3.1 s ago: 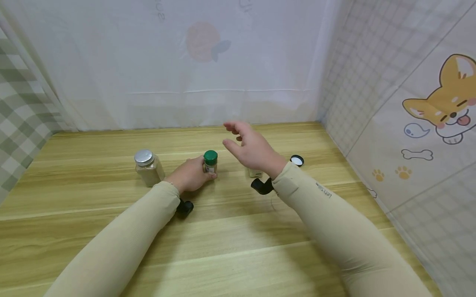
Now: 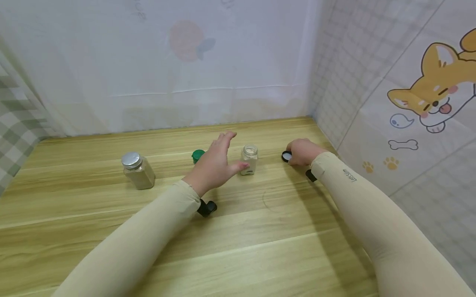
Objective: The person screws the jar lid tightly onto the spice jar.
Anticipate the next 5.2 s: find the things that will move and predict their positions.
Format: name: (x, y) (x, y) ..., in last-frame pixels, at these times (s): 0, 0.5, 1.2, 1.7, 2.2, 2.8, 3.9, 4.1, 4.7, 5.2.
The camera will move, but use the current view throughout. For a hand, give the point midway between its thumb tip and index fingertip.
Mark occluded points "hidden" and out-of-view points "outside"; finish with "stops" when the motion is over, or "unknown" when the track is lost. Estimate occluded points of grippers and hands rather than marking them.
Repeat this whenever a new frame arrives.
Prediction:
black jar lid with white liner: (286, 156) (286, 156) (286, 156) (286, 156) (286, 156) (287, 156) (279, 150) (275, 149) (266, 147) (264, 146)
left hand: (246, 148) (254, 152) (256, 158) stops
right hand: (295, 160) (295, 160) (295, 160) (295, 160) (294, 160) (294, 160) (285, 154) (282, 153) (273, 151) (269, 150)

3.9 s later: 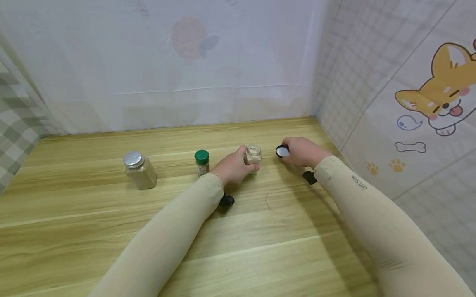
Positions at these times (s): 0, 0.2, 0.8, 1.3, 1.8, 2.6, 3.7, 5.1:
black jar lid with white liner: (283, 151) (280, 149) (271, 148) (268, 147) (267, 147) (267, 146) (265, 145) (260, 146)
right hand: (288, 154) (286, 154) (276, 151) (273, 151) (272, 150) (272, 149) (269, 149) (264, 150)

